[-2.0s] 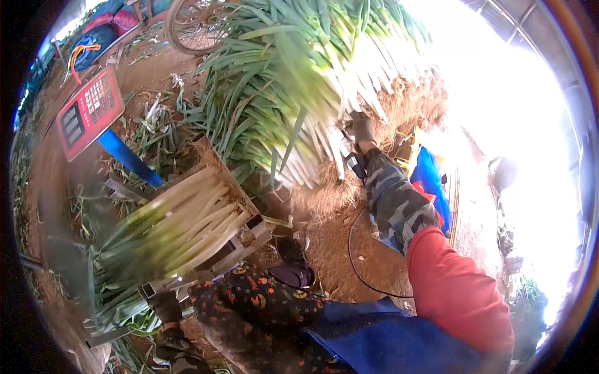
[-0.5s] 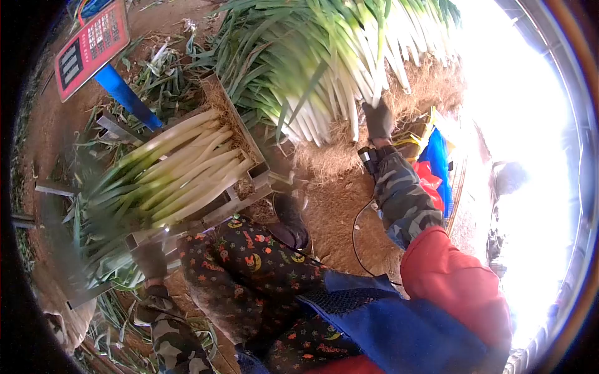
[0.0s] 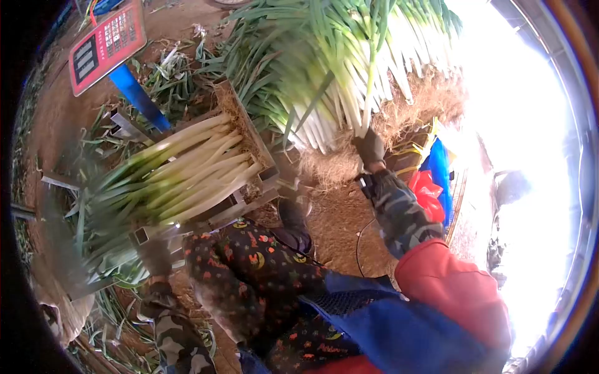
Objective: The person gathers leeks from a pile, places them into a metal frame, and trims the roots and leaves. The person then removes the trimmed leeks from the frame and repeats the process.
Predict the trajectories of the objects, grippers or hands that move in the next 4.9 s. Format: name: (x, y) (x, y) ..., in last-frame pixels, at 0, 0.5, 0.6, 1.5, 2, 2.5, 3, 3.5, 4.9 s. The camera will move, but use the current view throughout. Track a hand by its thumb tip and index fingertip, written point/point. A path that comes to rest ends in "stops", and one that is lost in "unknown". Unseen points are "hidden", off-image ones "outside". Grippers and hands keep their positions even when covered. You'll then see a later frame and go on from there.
pair of leeks: (367, 75) (354, 149) (356, 161) (362, 170) (105, 188) (140, 160) (148, 156) (160, 152) hidden
left hand: (165, 234)/(158, 226) (233, 256)/(237, 242) (312, 256)/(309, 244) (304, 290)/(292, 269) (140, 271)/(122, 258) (148, 187)/(141, 165) (144, 178)/(146, 162) (149, 179)/(150, 165) (143, 179)/(144, 161)
right hand: (349, 143)/(355, 135) (336, 211)/(325, 204) (333, 226)/(319, 219) (343, 181)/(316, 173) (135, 162)/(122, 153) (171, 157)/(163, 147) (189, 150)/(187, 139) (189, 149)/(189, 141) (314, 115)/(319, 106)

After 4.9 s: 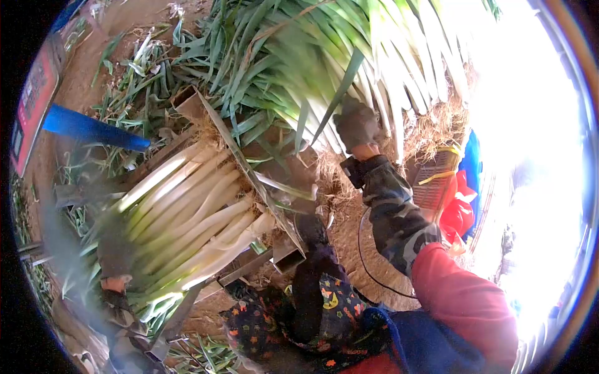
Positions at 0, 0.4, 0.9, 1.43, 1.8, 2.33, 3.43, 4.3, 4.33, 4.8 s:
pair of leeks: hidden hidden (294, 98) (373, 169) (439, 327) (472, 287) (422, 335) (417, 324) (413, 315) (393, 295)
left hand: (125, 236)/(119, 213) (126, 241)/(119, 219) (132, 244)/(122, 224) (117, 320)/(105, 306) outside (420, 368)/(414, 360) outside outside outside outside
right hand: (336, 117)/(342, 102) (317, 131)/(321, 121) (307, 135)/(314, 131) (380, 242)/(366, 236) (418, 347)/(402, 333) (439, 279)/(432, 261) (413, 301)/(391, 289) (420, 325)/(407, 327) (419, 315)/(405, 316) (396, 293)/(387, 302)

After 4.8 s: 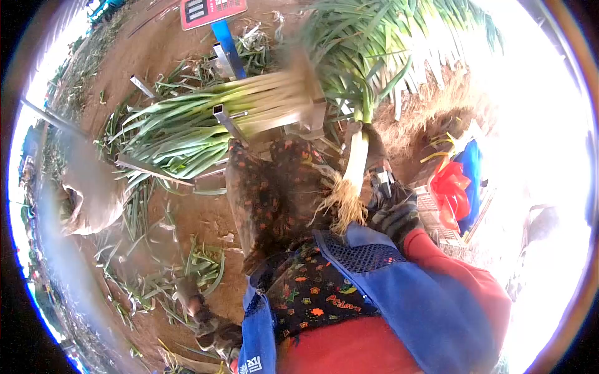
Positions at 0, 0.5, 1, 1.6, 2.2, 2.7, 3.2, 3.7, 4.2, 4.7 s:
pair of leeks: (363, 117) (276, 70) (181, 137) (182, 143) (227, 95) (216, 103) (191, 143) (189, 148) (181, 183) (176, 204)
long green leek leaf: hidden hidden (131, 131) (195, 235) (216, 232) hidden hidden hidden hidden hidden
left hand: (182, 268)/(178, 267) (174, 211)/(158, 197) (147, 141)/(144, 128) (176, 265)/(181, 266) (178, 268)/(176, 260) (177, 227)/(170, 216) (185, 152)/(194, 144) (197, 158)/(200, 149) (155, 203)/(158, 176) (151, 208)/(159, 186)
right hand: (366, 121)/(359, 120) (290, 112)/(280, 111) (241, 187)/(226, 167) (216, 190)/(204, 167) (251, 153)/(240, 137) (260, 172)/(246, 157) (240, 201)/(227, 184) (237, 209)/(222, 193) (238, 202)/(209, 172) (208, 198)/(205, 167)

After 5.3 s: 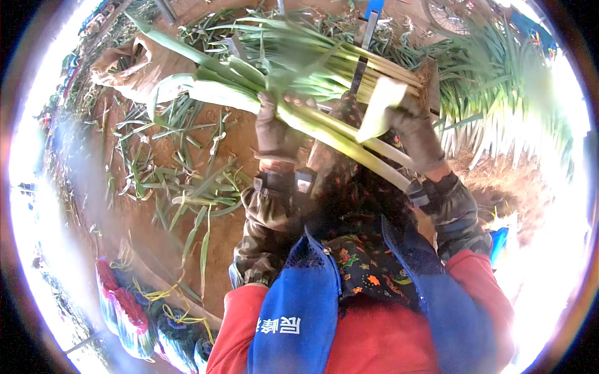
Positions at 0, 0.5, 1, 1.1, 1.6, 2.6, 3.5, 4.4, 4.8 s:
pair of leeks: (279, 108) (259, 118) (283, 111) (285, 112) (284, 116) (254, 135) outside (356, 49) (364, 59)
pale green leek leaf: hidden hidden (315, 81) (314, 94) (317, 91) hidden hidden hidden hidden
left hand: (258, 94)/(280, 82) (219, 112)/(239, 103) (263, 101)/(291, 98) (265, 102)/(292, 99) (264, 102)/(282, 91) (233, 126)/(253, 116) outside (335, 53)/(344, 36) (334, 63)/(340, 53)
right hand: (393, 111)/(389, 99) (527, 157)/(530, 155) (316, 78)/(302, 54) (296, 87)/(281, 64) (340, 86)/(332, 77) (263, 135)/(240, 87) (354, 25)/outside (379, 72)/(372, 59) (380, 72)/(376, 62)

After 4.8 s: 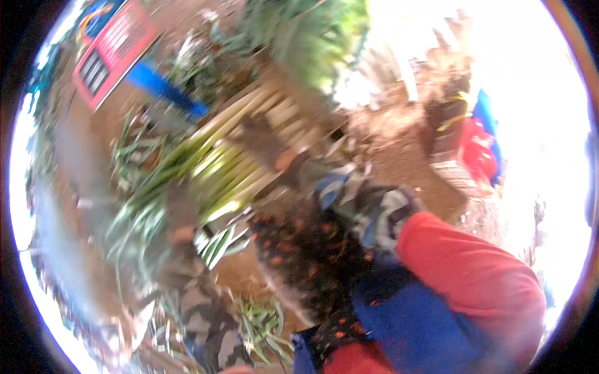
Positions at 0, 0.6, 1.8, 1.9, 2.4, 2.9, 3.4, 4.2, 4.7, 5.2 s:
pair of leeks: hidden hidden outside (396, 0) (447, 80) (453, 105) (415, 200) (216, 229) (213, 228) (206, 234)
left hand: (200, 189)/(191, 170) (186, 223)/(177, 208) (218, 228)/(215, 215) (221, 233)/(210, 217) (422, 196)/(417, 181) (456, 236)/(446, 221) (351, 315)/(319, 293) (215, 249)/(194, 238) (221, 223)/(197, 208) (142, 243)/(130, 243)
right hand: (242, 140)/(227, 133) (381, 102)/(381, 78) (402, 31)/(399, 26) (406, 47)/(398, 46) (446, 131)/(427, 128) (459, 120)/(421, 125) (377, 233)/(348, 197) (254, 199)/(233, 180) (270, 193)/(252, 175) (270, 196)/(245, 182)

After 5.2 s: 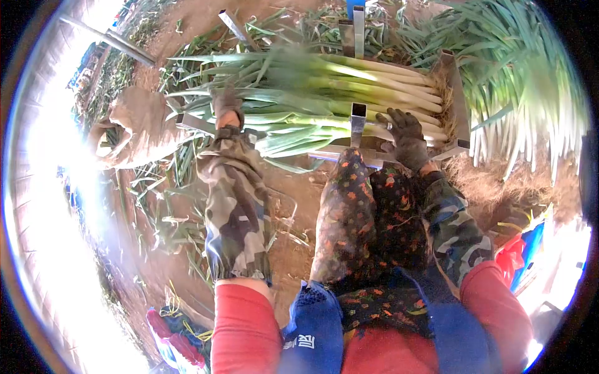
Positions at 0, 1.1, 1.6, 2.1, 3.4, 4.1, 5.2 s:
single leek with long roots: hidden hidden hidden hidden hidden (521, 109) (528, 185)
left hand: (245, 86)/(232, 78) (242, 141)/(234, 138) (249, 152)/(243, 144) (217, 116)/(215, 109) (338, 126)/(340, 110) (341, 126)/(339, 106) (449, 153)/(449, 139)
right hand: (384, 143)/(381, 116) (384, 143)/(381, 117) (381, 143)/(381, 116) (387, 145)/(385, 119) (451, 165)/(447, 151) (512, 147)/(518, 147) (495, 235)/(486, 236)

